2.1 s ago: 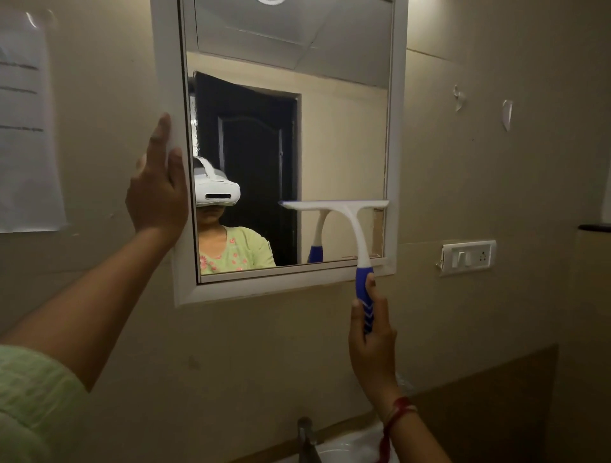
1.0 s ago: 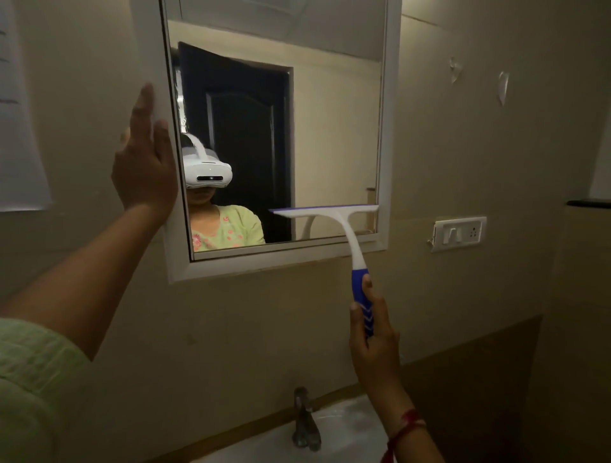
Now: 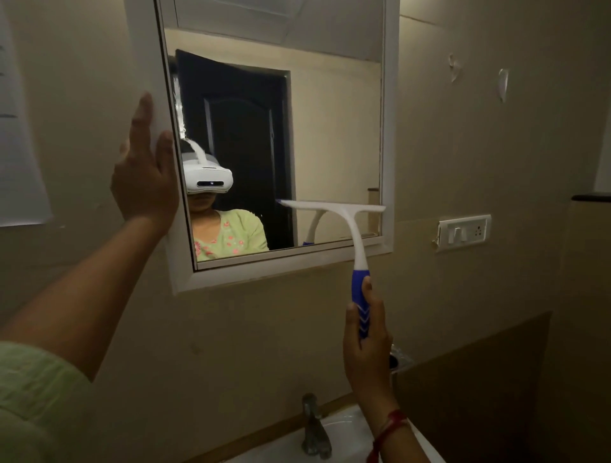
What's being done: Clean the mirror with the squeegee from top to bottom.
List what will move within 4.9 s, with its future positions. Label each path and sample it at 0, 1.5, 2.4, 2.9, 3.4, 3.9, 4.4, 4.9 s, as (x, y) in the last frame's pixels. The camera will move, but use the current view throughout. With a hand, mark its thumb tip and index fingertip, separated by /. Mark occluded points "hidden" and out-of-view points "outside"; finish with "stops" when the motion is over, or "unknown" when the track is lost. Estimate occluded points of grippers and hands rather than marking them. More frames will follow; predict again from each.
white squeegee with blue handle: (360, 256) (370, 278) (376, 269) (326, 190) (282, 19) outside outside outside
left hand: (161, 128)/(136, 92) (161, 128)/(137, 91) (159, 128)/(138, 94) (159, 130)/(139, 95) (160, 131)/(140, 96) stops
right hand: (346, 308)/(356, 280) (368, 335)/(377, 297) (381, 327)/(388, 286) (335, 246)/(340, 208) (285, 93)/(299, 47) (266, 21)/outside (255, 23)/outside (242, 24)/outside

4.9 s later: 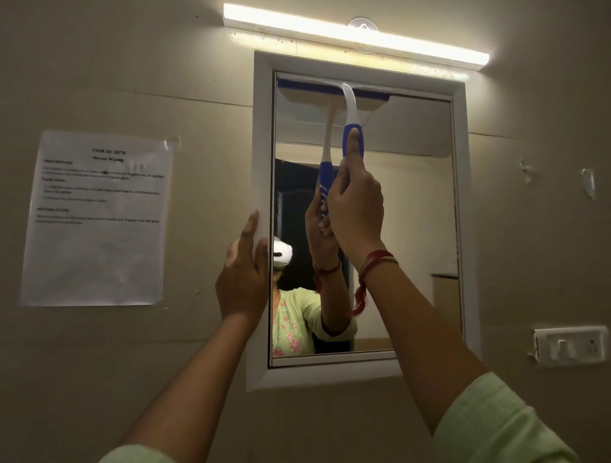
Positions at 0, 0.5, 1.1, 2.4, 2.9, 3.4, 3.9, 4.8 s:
white squeegee with blue handle: (351, 116) (352, 117) (353, 128) (347, 190) (353, 243) (354, 300) (357, 358) (358, 416)
left hand: (264, 242)/(253, 213) (263, 242)/(253, 214) (263, 242)/(252, 214) (251, 245)/(247, 218) (253, 240)/(249, 213) stops
right hand: (337, 163)/(361, 127) (339, 164)/(363, 126) (337, 179)/(365, 137) (330, 245)/(358, 205) (341, 310)/(369, 265) (337, 376)/(362, 328) (334, 450)/(365, 387) outside/(362, 443)

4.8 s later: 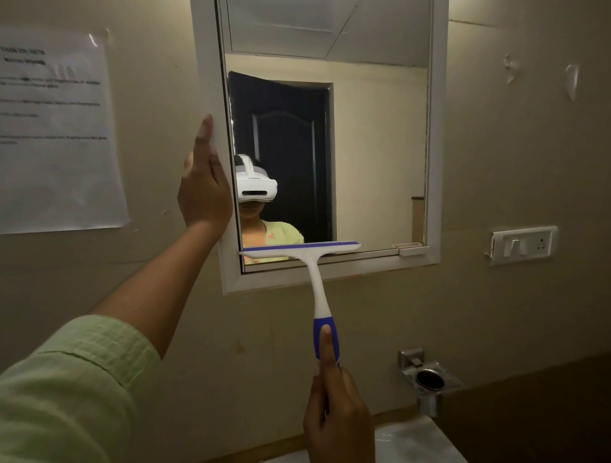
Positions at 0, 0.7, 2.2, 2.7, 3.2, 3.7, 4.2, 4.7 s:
white squeegee with blue handle: (320, 301) (322, 307) outside outside outside (389, 60) (388, 124) (386, 176)
left hand: (209, 148)/(200, 119) (207, 147)/(198, 120) (220, 152)/(211, 121) (219, 153)/(210, 123) (218, 152)/(211, 121) (217, 154)/(208, 123) (215, 159)/(207, 127) (214, 166)/(207, 136)
right hand: (294, 390)/(321, 318) (306, 385)/(328, 332) (376, 48)/(388, 25) (374, 32)/(387, 9) (392, 45)/(403, 16) (384, 112)/(399, 81) (382, 177)/(397, 145) (379, 228)/(392, 197)

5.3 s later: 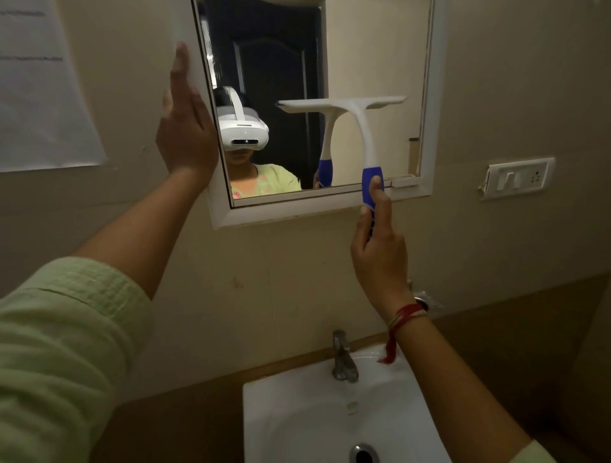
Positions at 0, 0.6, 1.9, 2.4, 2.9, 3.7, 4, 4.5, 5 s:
white squeegee with blue handle: (369, 155) (367, 207) (390, 90) outside outside outside outside outside (415, 33)
left hand: (186, 86)/(173, 47) (192, 108)/(181, 73) (202, 121)/(187, 84) stops
right hand: (361, 211)/(373, 180) (357, 264)/(369, 233) (388, 154)/(401, 119) outside outside outside outside (415, 19)/outside (409, 96)/(423, 65)

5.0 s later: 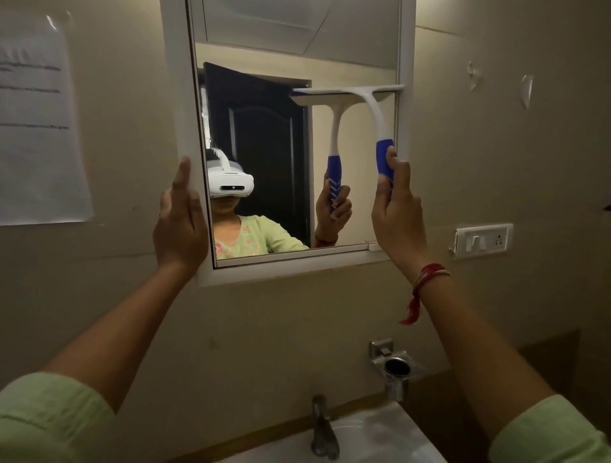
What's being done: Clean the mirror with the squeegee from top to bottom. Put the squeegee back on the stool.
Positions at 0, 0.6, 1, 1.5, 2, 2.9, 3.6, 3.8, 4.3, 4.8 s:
white squeegee with blue handle: (382, 130) (379, 202) (378, 230) (378, 279) (380, 292) (372, 302) (347, 338) (326, 385) outside outside
left hand: (191, 191)/(182, 158) (190, 190)/(182, 159) (189, 192)/(181, 161) (189, 192)/(182, 162) (188, 190)/(179, 161) (188, 192)/(181, 159) (126, 386)/(108, 354) outside/(123, 432) outside unknown
right hand: (379, 177)/(389, 153) (377, 251)/(386, 225) (377, 279)/(384, 252) (378, 331)/(383, 302) (382, 349)/(386, 314) (389, 362)/(391, 321) (384, 398)/(369, 354) (371, 439)/(356, 394) outside outside

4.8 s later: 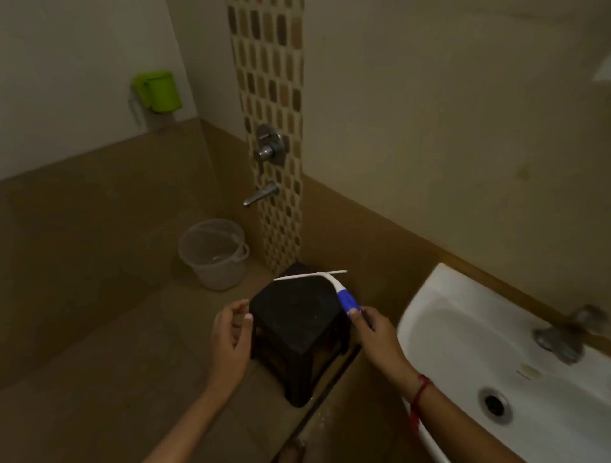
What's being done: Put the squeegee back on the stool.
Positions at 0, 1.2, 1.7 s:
white squeegee with blue handle: (338, 286) (301, 287) (302, 295)
left hand: (247, 314)/(249, 301) (275, 300)/(277, 304) (282, 307)/(285, 310)
right hand: (351, 309)/(346, 311) (299, 305)/(301, 307) (305, 315)/(304, 316)

